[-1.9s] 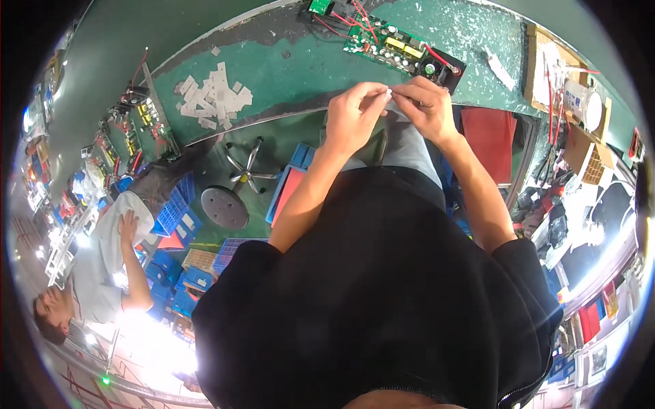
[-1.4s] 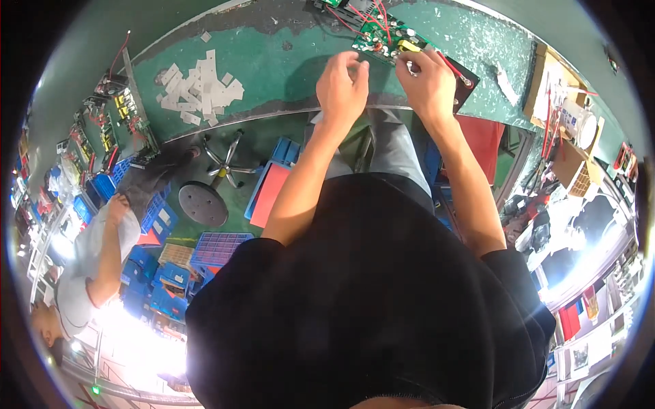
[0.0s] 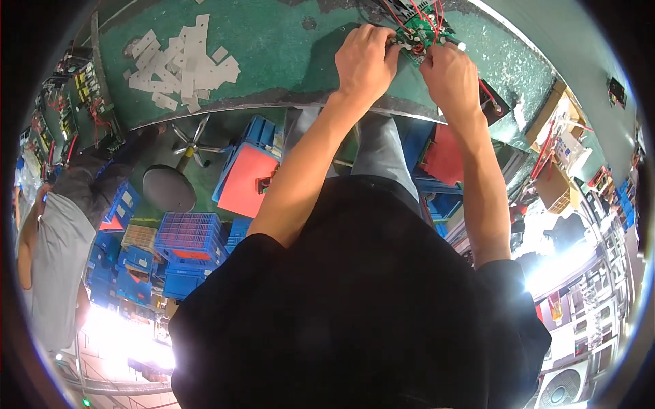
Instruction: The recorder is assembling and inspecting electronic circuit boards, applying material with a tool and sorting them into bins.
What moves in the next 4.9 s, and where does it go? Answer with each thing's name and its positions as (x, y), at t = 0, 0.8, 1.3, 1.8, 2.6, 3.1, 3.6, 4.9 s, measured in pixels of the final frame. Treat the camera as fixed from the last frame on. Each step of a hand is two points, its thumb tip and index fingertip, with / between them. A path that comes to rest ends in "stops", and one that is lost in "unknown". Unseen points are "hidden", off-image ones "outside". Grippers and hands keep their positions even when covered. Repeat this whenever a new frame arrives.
white glue tube: (519, 115) (519, 115) (519, 115) (530, 115) (495, 100) (491, 90) (476, 83) (463, 87)
left hand: (398, 46)/(393, 37) (404, 46)/(401, 37) (435, 53)/(400, 57) (403, 60)/(388, 61) (422, 70)/(410, 69) (419, 72)/(411, 70) stops
right hand: (430, 59)/(435, 59) (439, 58)/(459, 52) (515, 128)/(507, 127) (532, 110)/(525, 106) (497, 85)/(484, 78) (488, 69)/(476, 67) (456, 67)/(465, 59) (449, 66)/(458, 64)

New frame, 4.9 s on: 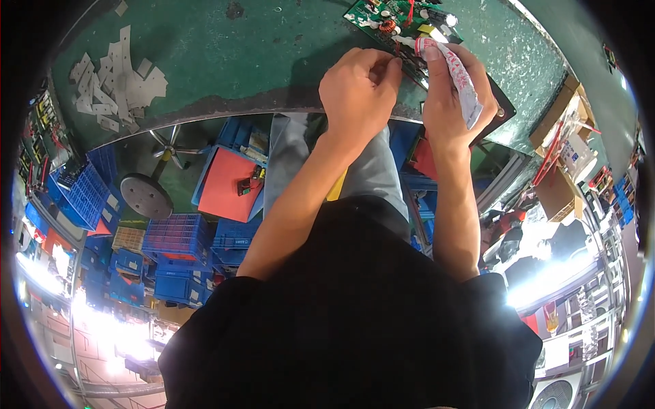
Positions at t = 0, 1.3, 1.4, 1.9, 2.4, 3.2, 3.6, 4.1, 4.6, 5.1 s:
green circuit board with black end plates: (411, 28) (411, 28) (411, 28) (411, 28) (371, 23) (405, 37) (413, 34) (411, 44) (435, 42) (447, 48)
white glue tube: (454, 78) (541, 149) (569, 170) (524, 88) stops
red-handled brush: (550, 155) (550, 155) (550, 155) (550, 155) (577, 156) (577, 158) (568, 167) (518, 132) (493, 90) (496, 96)
left hand: (398, 63)/(391, 61) (367, 66)/(361, 56) (326, 68)/(324, 53) (334, 23)/outside outside (478, 28)/outside outside outside (448, 0)/outside (470, 5)/outside
right hand: (435, 49)/(448, 46) (532, 111)/(537, 111) (564, 135)/(559, 132) (532, 146)/(519, 131) (577, 154)/(576, 149) (580, 152)/(574, 145) (569, 157)/(568, 153) (527, 140)/(526, 135) (508, 96)/(507, 92) (510, 99)/(510, 97)

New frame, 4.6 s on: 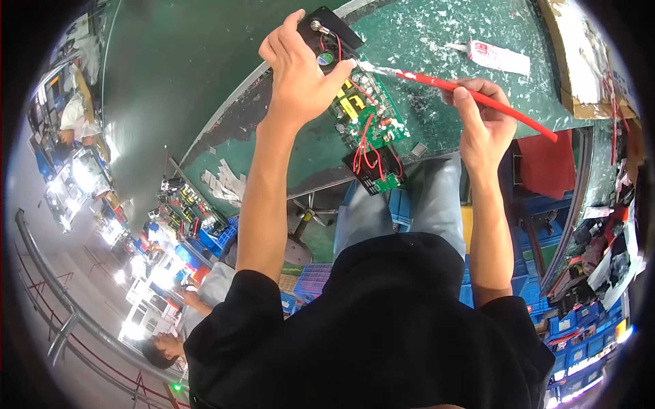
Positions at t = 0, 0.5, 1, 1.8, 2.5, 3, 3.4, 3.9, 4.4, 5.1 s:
red-handled brush: (461, 92) (465, 96) (468, 98) (475, 116) (466, 118) (467, 122) (468, 119) (466, 124) (467, 147) (574, 163)
right hand: (466, 90)/(468, 84) (471, 91)/(473, 87) (473, 95)/(474, 90) (499, 116)/(491, 113) (487, 114)/(476, 117) (487, 116)/(477, 120) (491, 117)/(480, 121) (490, 122)/(478, 125) (478, 146)/(474, 139) (577, 169)/(581, 162)

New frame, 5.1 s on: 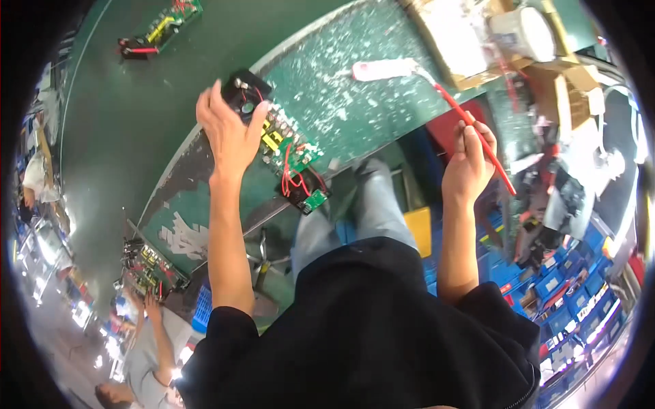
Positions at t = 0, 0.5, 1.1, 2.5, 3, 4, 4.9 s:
green circuit board with black end plates: (279, 141) (284, 125) (291, 118) (334, 277) (330, 270) stops
green circuit board with black end plates: (162, 29) (162, 29) (162, 29) (162, 29) (142, 55) (263, 112) (267, 165)
red-handled brush: (471, 125) (511, 83) hidden hidden hidden hidden (514, 75)
small wire with white connector: hidden hidden hidden hidden hidden (198, 101) (275, 43)
left hand: (266, 104)/(221, 82) (249, 263)/(254, 269) (350, 294)/(347, 294) (419, 253)/(421, 253) (345, 297)/(348, 298) (222, 161)/(264, 142) (279, 219)/(284, 214)
right hand: (475, 129)/(479, 122) (497, 78)/(487, 70) (255, 87)/(242, 74) (307, 259)/(310, 256) (126, 47)/(133, 17) (263, 139)/(265, 131) (286, 45)/(282, 49)

